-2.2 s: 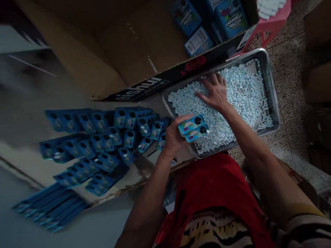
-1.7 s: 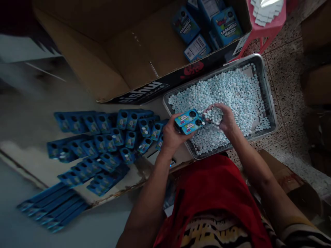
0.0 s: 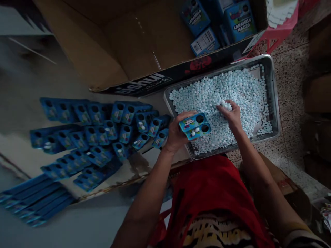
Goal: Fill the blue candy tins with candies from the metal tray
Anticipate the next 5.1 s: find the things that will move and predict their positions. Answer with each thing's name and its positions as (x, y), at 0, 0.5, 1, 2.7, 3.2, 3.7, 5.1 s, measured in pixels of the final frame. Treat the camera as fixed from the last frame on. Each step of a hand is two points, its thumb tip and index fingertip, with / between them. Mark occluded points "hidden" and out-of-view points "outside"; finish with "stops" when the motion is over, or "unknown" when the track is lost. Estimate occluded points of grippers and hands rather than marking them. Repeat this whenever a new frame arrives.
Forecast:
pair of blue candy tins: (194, 127) (200, 127) (200, 116) hidden hidden hidden (110, 172)
blue candy tin: (205, 43) (205, 43) (205, 43) (205, 43) (205, 43) (207, 50) (179, 116)
blue candy tin: (241, 21) (241, 21) (241, 21) (241, 21) (241, 21) (234, 22) (173, 104)
left hand: (202, 136)/(194, 116) (203, 136)/(198, 117) (209, 129)/(198, 109) unknown
right hand: (219, 106)/(222, 106) (226, 91)/(217, 111) (251, 100)/(240, 117) (223, 118)/(229, 113) (242, 90)/(244, 88) (226, 39)/outside (255, 115)/(255, 110)

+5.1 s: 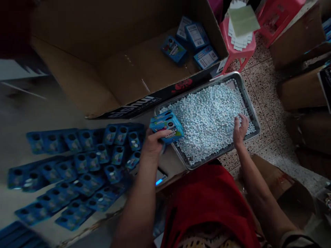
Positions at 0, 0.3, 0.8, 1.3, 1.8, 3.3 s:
blue candy tin: (169, 130) (192, 127) (197, 126) (196, 131) (190, 130) (192, 131)
blue candy tin: (162, 120) (189, 116) (194, 117) (193, 122) (187, 121) (187, 123)
left hand: (172, 131)/(167, 124) (195, 127)/(193, 121) (198, 131)/(191, 115) (196, 135)/(195, 118) (194, 133)/(190, 115) (191, 136)/(187, 120)
right hand: (236, 118)/(236, 114) (219, 118)/(218, 113) (224, 110)/(219, 111) (206, 98)/(200, 104) (224, 112)/(206, 112) (203, 102)/(193, 111)

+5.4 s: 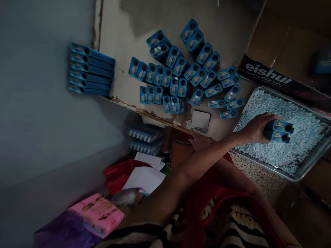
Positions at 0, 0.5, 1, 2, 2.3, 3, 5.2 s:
blue candy tin: (279, 137) (263, 127) (254, 127) (257, 129) (256, 128) (260, 131) (175, 101)
blue candy tin: (282, 127) (268, 118) (261, 119) (263, 121) (262, 120) (265, 124) (169, 97)
left hand: (269, 137)/(284, 123) (263, 133)/(269, 115) (252, 129)/(267, 118) (266, 136)/(266, 118) (260, 133)/(267, 117) (261, 132)/(276, 123) (187, 110)/(166, 88)

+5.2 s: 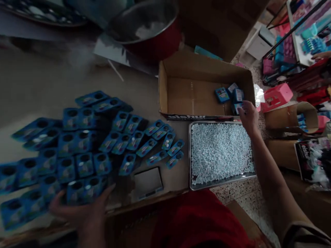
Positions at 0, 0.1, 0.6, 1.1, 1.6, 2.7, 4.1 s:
blue candy tin: (222, 95) (222, 95) (220, 95) (219, 96) (215, 129) hidden (210, 158)
blue candy tin: (238, 95) (238, 95) (233, 96) (243, 128) (241, 147) hidden (213, 151)
right hand: (238, 109)/(240, 103) (236, 100)/(241, 96) (230, 103)/(241, 94) (237, 134)/(248, 126) (233, 157)/(243, 144) (223, 166)/(225, 156) (238, 148)/(233, 149)

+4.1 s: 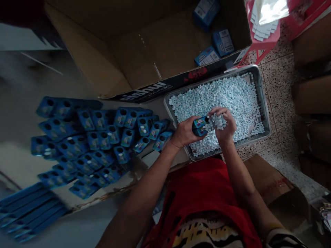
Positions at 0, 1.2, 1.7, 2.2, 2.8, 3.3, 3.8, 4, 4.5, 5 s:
blue candy tin: (202, 130) (207, 121) (200, 124) (199, 125) (191, 124) (197, 132) (193, 131) (192, 131) (194, 132) (200, 133)
blue candy tin: (200, 122) (205, 113) (198, 116) (196, 117) (185, 116) (194, 123) (189, 124) (187, 124) (191, 123) (197, 124)
left hand: (206, 135)/(202, 119) (207, 129)/(205, 110) (204, 130)/(198, 113) (203, 129)/(196, 111) (195, 126)/(184, 112) (200, 136)/(194, 120) (197, 135)/(189, 120) (196, 135)/(188, 121) (193, 134)/(192, 120) (205, 137)/(199, 120)
right hand: (224, 113)/(218, 116) (227, 100)/(222, 102) (220, 103)/(211, 108) (226, 104)/(207, 104) unknown

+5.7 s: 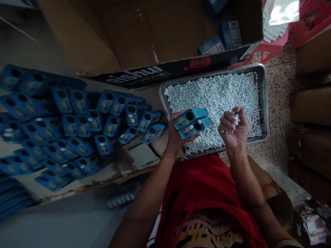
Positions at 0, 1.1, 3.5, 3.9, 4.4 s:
blue candy tin: (195, 128) (201, 133) hidden hidden hidden
blue candy tin: (189, 118) (197, 124) hidden hidden hidden
blue candy tin: (212, 47) (212, 47) outside (97, 19) (178, 100)
blue candy tin: (216, 6) hidden outside (189, 18) (218, 103)
left hand: (202, 134)/(188, 113) (202, 137)/(197, 120) (153, 7)/(155, 17) (108, 23)/(114, 19) (186, 115)/(177, 91)
right hand: (245, 106)/(235, 110) (218, 115)/(217, 127) outside (198, 12)/(201, 23) (218, 116)/(226, 104)

